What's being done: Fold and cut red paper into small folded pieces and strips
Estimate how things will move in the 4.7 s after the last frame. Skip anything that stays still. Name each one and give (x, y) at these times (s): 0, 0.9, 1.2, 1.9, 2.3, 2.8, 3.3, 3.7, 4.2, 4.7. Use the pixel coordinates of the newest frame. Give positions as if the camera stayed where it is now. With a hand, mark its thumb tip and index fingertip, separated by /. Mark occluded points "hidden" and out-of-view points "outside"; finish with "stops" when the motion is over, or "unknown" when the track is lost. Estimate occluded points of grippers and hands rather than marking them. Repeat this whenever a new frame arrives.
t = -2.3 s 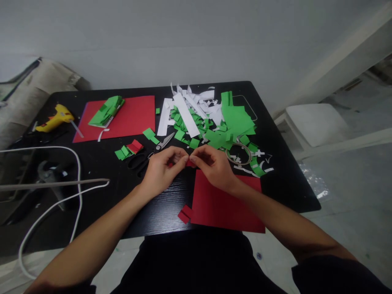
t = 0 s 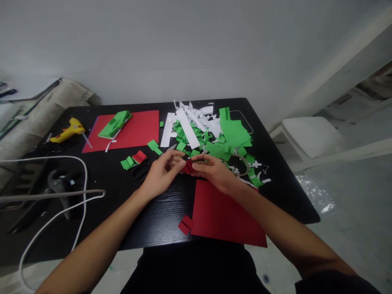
red paper strip: (189, 167) (194, 157) (198, 156) (207, 147) (212, 143) (211, 143) (208, 145) stops
black-handled scissors: (156, 158) (156, 158) (161, 157) (179, 149) (181, 154) (187, 159) stops
left hand: (185, 163)/(185, 156) (145, 172)/(143, 164) (150, 173)/(146, 170) (173, 166)/(164, 163) (176, 170)/(167, 172) (176, 174)/(169, 177) (176, 176)/(172, 177) (178, 176)/(174, 176) (175, 179)/(171, 180) (178, 178)/(173, 178)
right hand: (191, 166)/(193, 160) (196, 160)/(198, 152) (199, 160)/(201, 151) (208, 147)/(212, 145) (214, 142)/(218, 142) (214, 142)/(218, 140) (210, 145)/(215, 143) (207, 147)/(213, 144) (211, 145)/(215, 142) (208, 147)/(212, 144)

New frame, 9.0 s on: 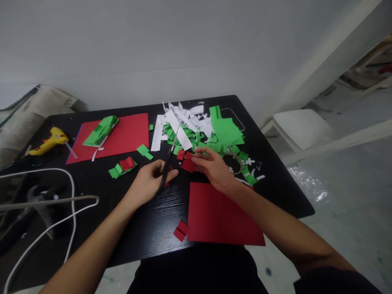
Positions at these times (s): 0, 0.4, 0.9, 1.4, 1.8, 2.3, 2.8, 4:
red paper strip: (189, 162) (182, 164) (178, 171) (184, 166) (184, 166) (182, 167) (186, 157) (195, 144)
black-handled scissors: (170, 153) (167, 151) (170, 149) (165, 149) (164, 149) (162, 148) (160, 145) (177, 165)
left hand: (179, 172)/(171, 175) (183, 174)/(175, 172) (176, 175)/(170, 175) (182, 172)/(175, 169) (182, 174)/(174, 169) (181, 174)/(173, 167) (174, 164)/(166, 167) (175, 180)/(163, 185)
right hand: (191, 158)/(195, 152) (187, 163)/(192, 161) (178, 178)/(179, 164) (182, 171)/(184, 160) (181, 172)/(186, 163) (182, 174)/(186, 163) (187, 161)/(192, 154) (199, 147)/(203, 140)

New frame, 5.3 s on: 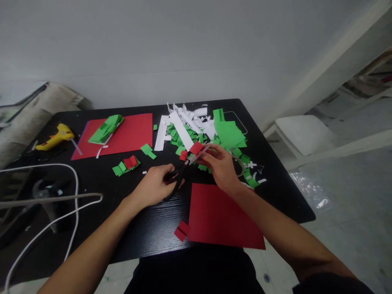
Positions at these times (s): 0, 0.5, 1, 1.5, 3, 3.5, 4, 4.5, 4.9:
red paper strip: (198, 149) (198, 149) (198, 150) (202, 153) (193, 163) (187, 168) (186, 171) (184, 176) (185, 172)
black-handled scissors: (184, 165) (185, 165) (184, 164) (179, 160) (162, 151) stops
left hand: (182, 180)/(170, 183) (180, 179)/(170, 184) (179, 179)/(169, 184) (181, 177)/(171, 185) (160, 166)/(149, 162) (169, 165)/(167, 159) (182, 173)/(183, 171) (181, 172)/(183, 168) (178, 169)/(173, 164)
right hand: (199, 152)/(204, 148) (200, 152)/(204, 148) (199, 152)/(204, 148) (199, 152)/(202, 147) (187, 166)/(190, 158) (183, 178)/(184, 163) (182, 181)/(187, 168) (183, 175)/(187, 169) (187, 168)/(188, 169)

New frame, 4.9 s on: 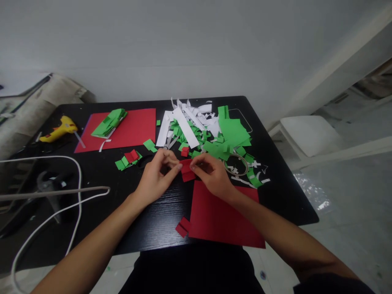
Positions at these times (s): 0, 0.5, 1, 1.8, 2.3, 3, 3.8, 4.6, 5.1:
red paper strip: (187, 169) (186, 164) (187, 166) (187, 164) (186, 161) (187, 159) (187, 163) (187, 167) (187, 171)
left hand: (181, 165)/(175, 160) (184, 168)/(184, 163) (185, 168)/(188, 164) (181, 166)/(185, 165) (182, 168)/(184, 166) (185, 168)/(183, 167) (184, 167)/(183, 163) (185, 167)/(184, 163) (186, 170)/(185, 167)
right hand: (190, 165)/(191, 166) (188, 168)/(188, 161) (188, 168)/(188, 162) (190, 167)/(190, 166) (189, 169)/(188, 165) (189, 168)/(192, 166) (188, 168)/(189, 164) (189, 168)/(192, 155) (186, 170)/(189, 168)

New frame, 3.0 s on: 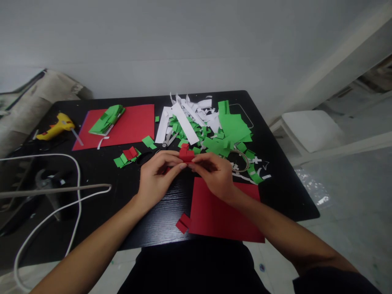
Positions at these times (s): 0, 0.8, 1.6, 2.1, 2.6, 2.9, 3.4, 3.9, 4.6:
red paper strip: (187, 155) (187, 159) (187, 164) stops
right hand: (188, 165)/(192, 162) (188, 165)/(188, 161) (189, 164)/(192, 151) (186, 167)/(189, 165) (191, 163)/(188, 162) (186, 167)/(188, 163) (185, 170)/(185, 167) stops

